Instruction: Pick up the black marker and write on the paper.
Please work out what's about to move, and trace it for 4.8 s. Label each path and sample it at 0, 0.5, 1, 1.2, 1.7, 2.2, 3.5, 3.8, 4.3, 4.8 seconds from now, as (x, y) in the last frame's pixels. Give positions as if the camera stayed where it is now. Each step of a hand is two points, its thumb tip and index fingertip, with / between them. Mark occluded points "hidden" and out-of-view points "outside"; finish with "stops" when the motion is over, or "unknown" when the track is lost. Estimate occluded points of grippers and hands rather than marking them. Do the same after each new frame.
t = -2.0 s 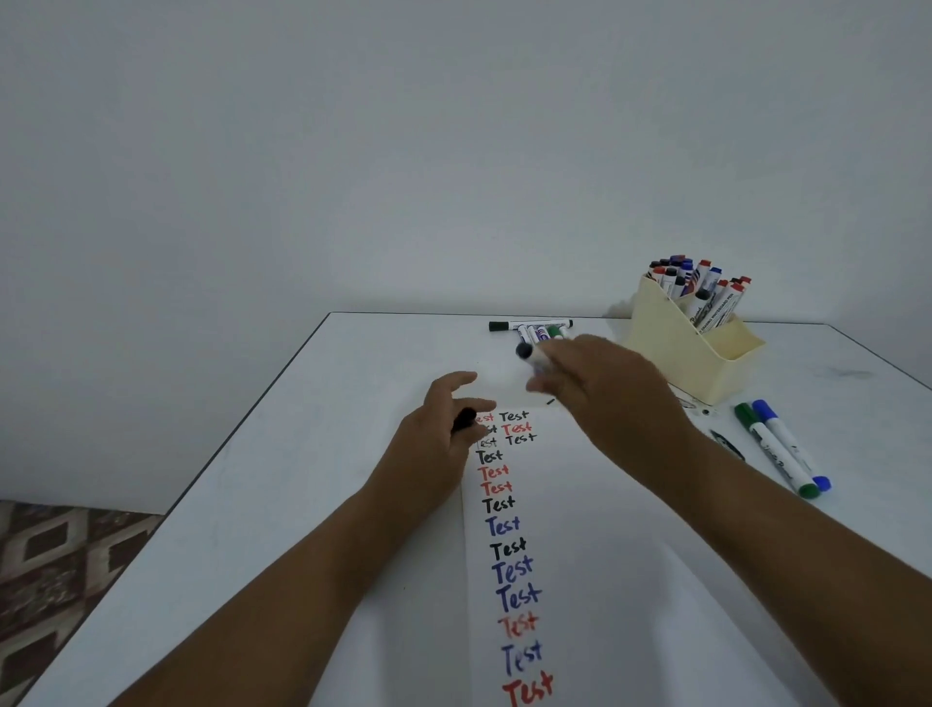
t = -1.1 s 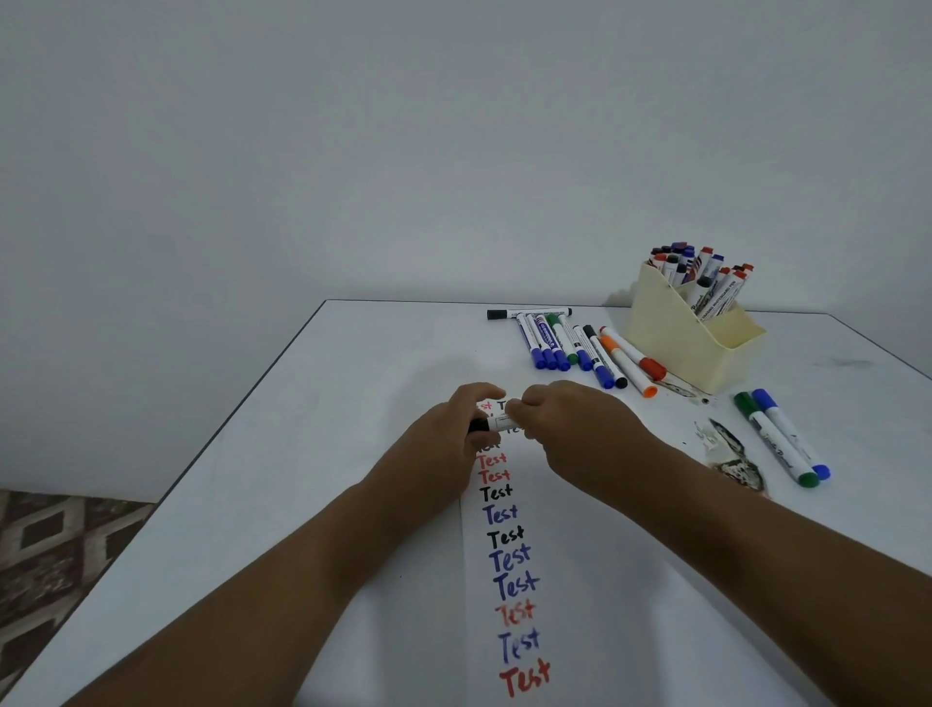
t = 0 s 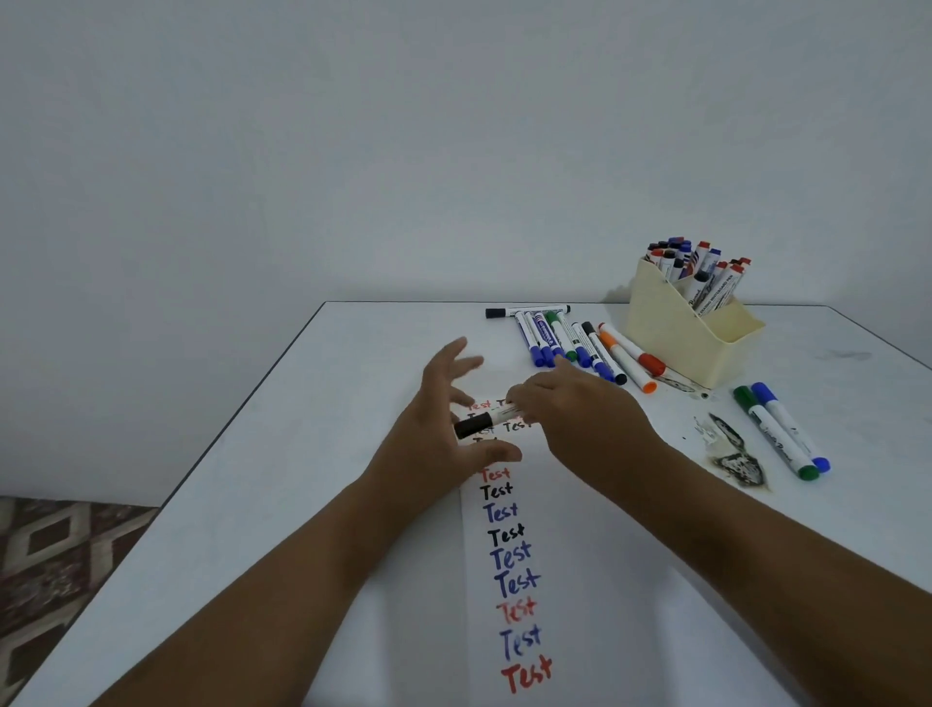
black marker: (507, 414) (586, 356) (567, 370) (565, 372) (575, 367) (578, 366) (590, 358) (544, 374) (512, 408) (509, 416)
left hand: (522, 452)/(469, 343) (522, 464)/(484, 397) (517, 473)/(487, 399) (516, 473)/(487, 399) (516, 473)/(487, 399) (515, 474)/(486, 400) (515, 473)/(487, 398) (518, 455)/(458, 343) (486, 410)/(477, 399) (486, 418)/(479, 421)
right hand: (529, 419)/(515, 407) (538, 374)/(567, 356) (527, 393)/(542, 389) (526, 397)/(539, 393) (530, 393)/(542, 389) (538, 393)/(550, 388) (550, 379)/(560, 375) (546, 392)/(549, 355) (527, 411)/(536, 393) (527, 417)/(531, 400)

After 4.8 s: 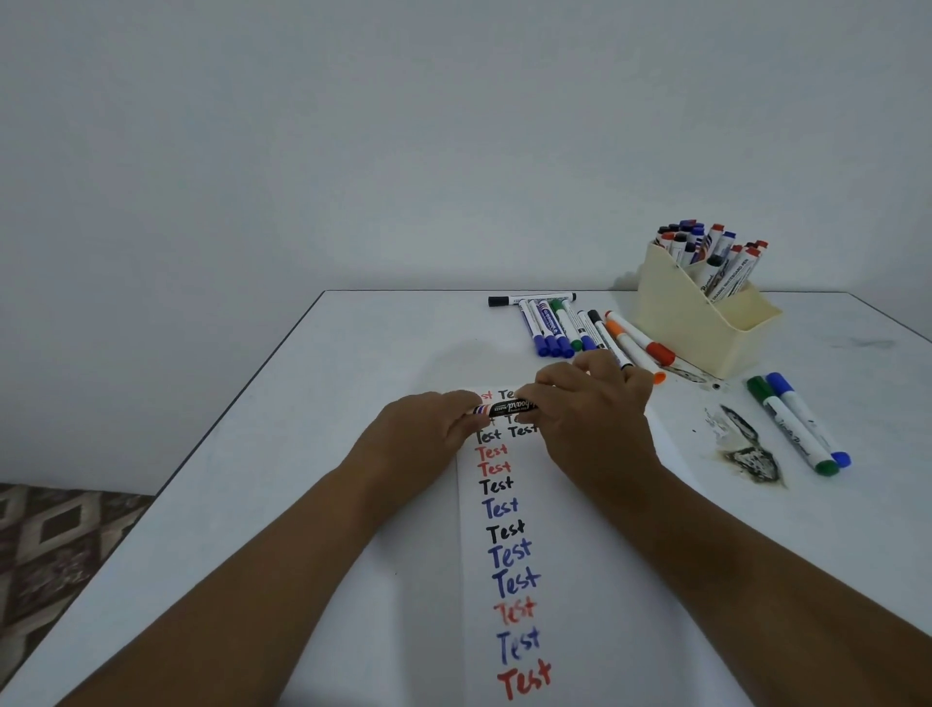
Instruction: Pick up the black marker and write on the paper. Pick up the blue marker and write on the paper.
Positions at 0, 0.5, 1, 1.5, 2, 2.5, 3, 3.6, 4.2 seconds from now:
black marker: (510, 407) (575, 365) (547, 382) (528, 392) (536, 384) (662, 291) (737, 244) hidden hidden
left hand: (485, 409)/(478, 413) (457, 403)/(469, 381) (465, 407)/(482, 393) (457, 403)/(477, 408) (499, 426)/(482, 365) (503, 437)/(479, 382) (506, 436)/(480, 380) (508, 434)/(483, 379) (504, 428)/(477, 380)
right hand: (528, 408)/(533, 391) (571, 368)/(572, 358) (557, 378)/(555, 368) (532, 397)/(538, 393) (540, 391)/(541, 379) (674, 279)/(716, 236) (738, 237)/(747, 209) (659, 293)/(647, 256) (547, 349)/(531, 331)

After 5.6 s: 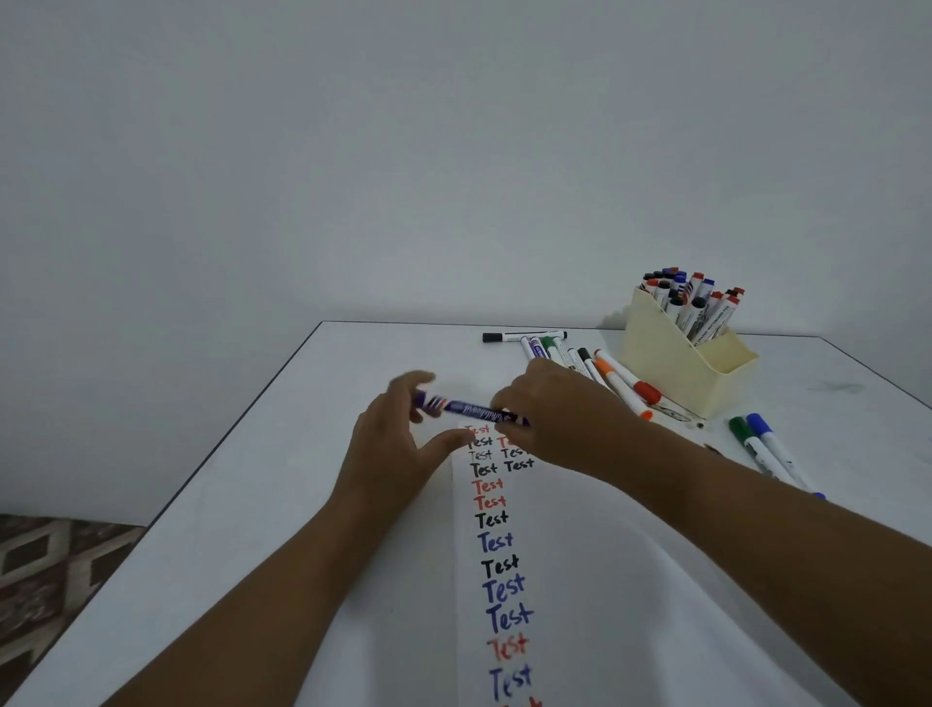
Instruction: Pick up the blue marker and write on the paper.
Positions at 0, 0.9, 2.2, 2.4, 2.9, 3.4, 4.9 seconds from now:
blue marker: (473, 411) (506, 408) (490, 421) (489, 425) (526, 411) (587, 414) (585, 419)
left hand: (471, 429)/(434, 382) (471, 429)/(475, 431) (453, 428)/(452, 428) (455, 433)/(450, 439) (495, 453)/(464, 384) (508, 483)/(480, 416) (505, 506)/(486, 421)
right hand: (489, 418)/(494, 414) (499, 415)/(498, 400) (518, 432)/(517, 420) (517, 434)/(518, 425) (524, 408)/(533, 400) (536, 413)/(545, 406) (525, 447)/(538, 446)

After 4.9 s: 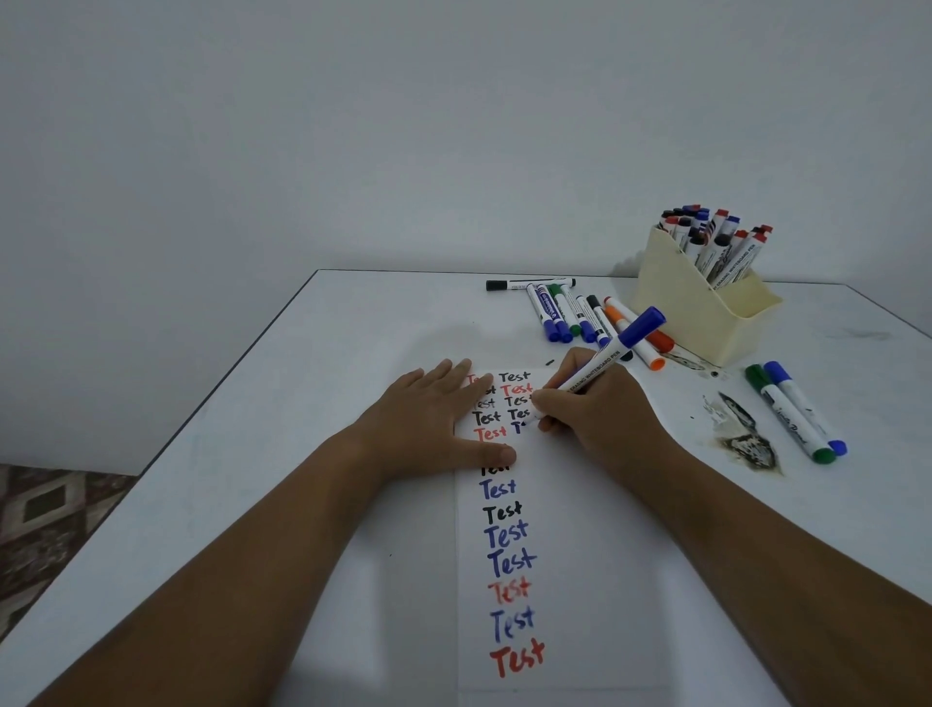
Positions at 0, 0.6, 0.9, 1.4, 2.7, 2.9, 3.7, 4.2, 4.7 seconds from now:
blue marker: (597, 363) (602, 361) (602, 360) (609, 356) (510, 382) (512, 386) (571, 352) (535, 386) (529, 394)
left hand: (509, 453)/(490, 369) (511, 452)/(489, 368) (510, 453)/(490, 369) (510, 451)/(489, 369) (488, 388)/(491, 366) (489, 390)/(486, 378) (477, 389)/(476, 335) (478, 394)/(489, 348) (480, 395)/(496, 353)
right hand: (531, 394)/(546, 393) (540, 392)/(555, 390) (538, 393)/(555, 390) (549, 389)/(566, 390) (535, 394)/(530, 368) (536, 397)/(530, 375) (572, 361)/(575, 345) (532, 397)/(544, 383) (511, 406)/(528, 393)

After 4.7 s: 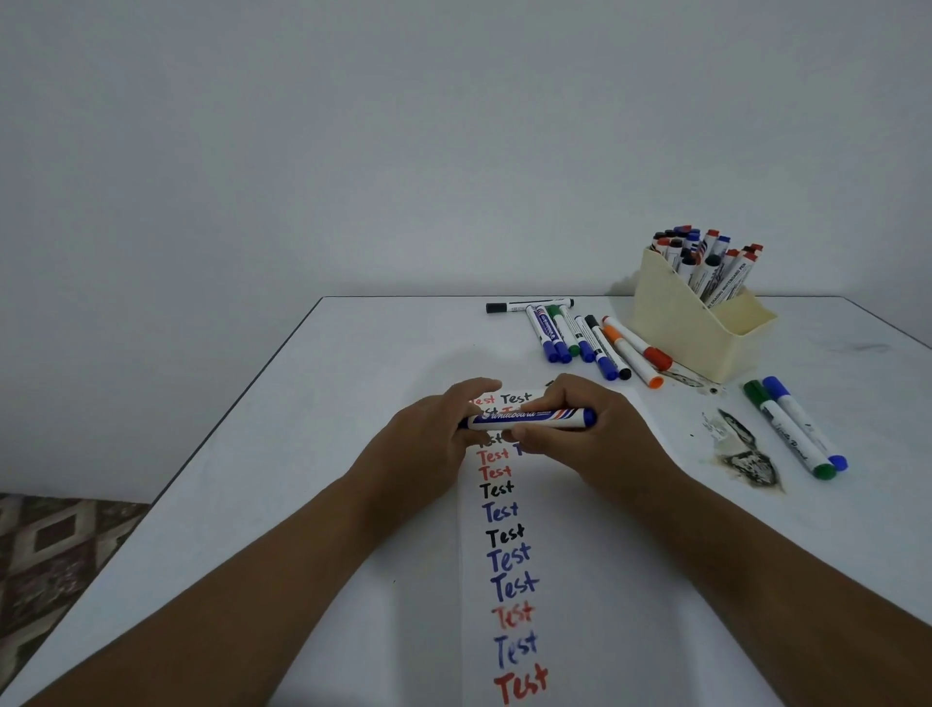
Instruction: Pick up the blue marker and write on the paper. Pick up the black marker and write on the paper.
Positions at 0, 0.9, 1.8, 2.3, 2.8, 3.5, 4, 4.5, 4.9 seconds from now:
blue marker: (527, 418) (709, 228) (726, 265) (734, 282) stops
black marker: (530, 305) (530, 305) (530, 305) (530, 305) (537, 303) (505, 311) (530, 355) (543, 374) (574, 341)
left hand: (480, 419)/(495, 378) (509, 435)/(472, 380) (510, 435)/(475, 380) (503, 368)/(474, 348) (506, 310)/(500, 305) (473, 333)/(474, 337) (483, 391)/(491, 392) (510, 400)/(508, 418) (465, 414)/(448, 368)
right hand: (510, 429)/(526, 416) (728, 212)/(744, 156) (689, 291)/(695, 228) (542, 448)/(545, 392) (543, 449)/(543, 389) (544, 449)/(545, 391) (524, 418)/(547, 354) (534, 368)/(525, 370) (558, 328)/(555, 334)

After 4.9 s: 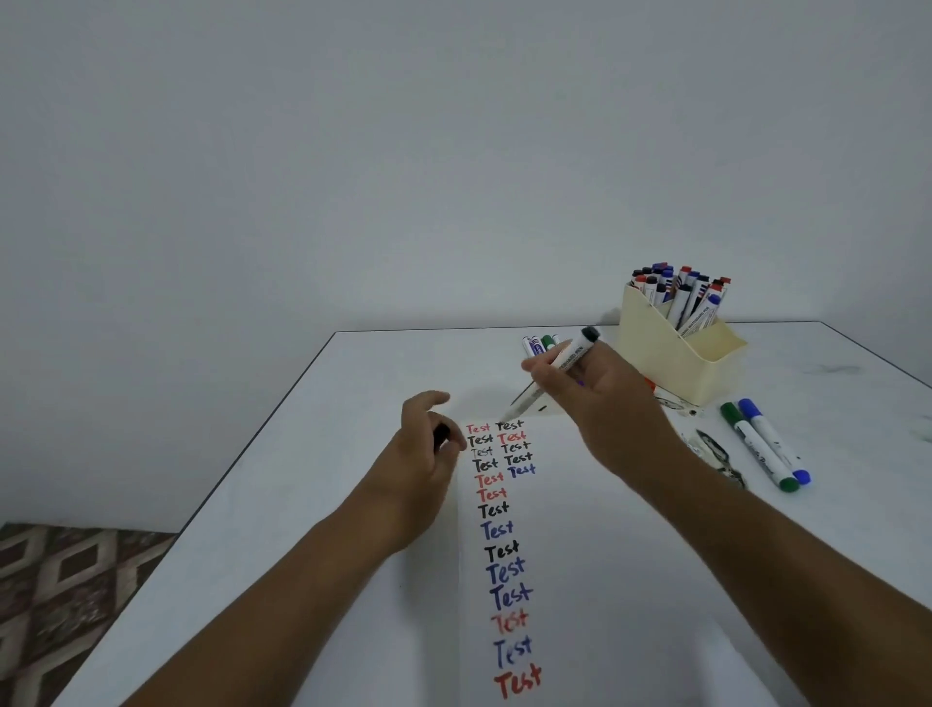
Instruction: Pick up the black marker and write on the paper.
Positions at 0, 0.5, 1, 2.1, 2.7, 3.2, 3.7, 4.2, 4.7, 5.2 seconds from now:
black marker: (550, 373) (503, 417) (499, 448) (588, 419) (577, 428) (585, 425) (587, 426) (590, 426) (595, 420) (607, 410)
left hand: (460, 438)/(445, 398) (464, 436)/(468, 400) (465, 453)/(484, 437) (510, 519)/(486, 436) stops
right hand: (536, 362)/(535, 367) (509, 417)/(517, 403) (511, 456)/(513, 441) (532, 435)/(546, 410) (519, 456)/(540, 459) (527, 446)/(542, 454) (532, 453)/(551, 457) (537, 449)/(552, 454) (544, 449)/(555, 453) (546, 429)/(579, 387)

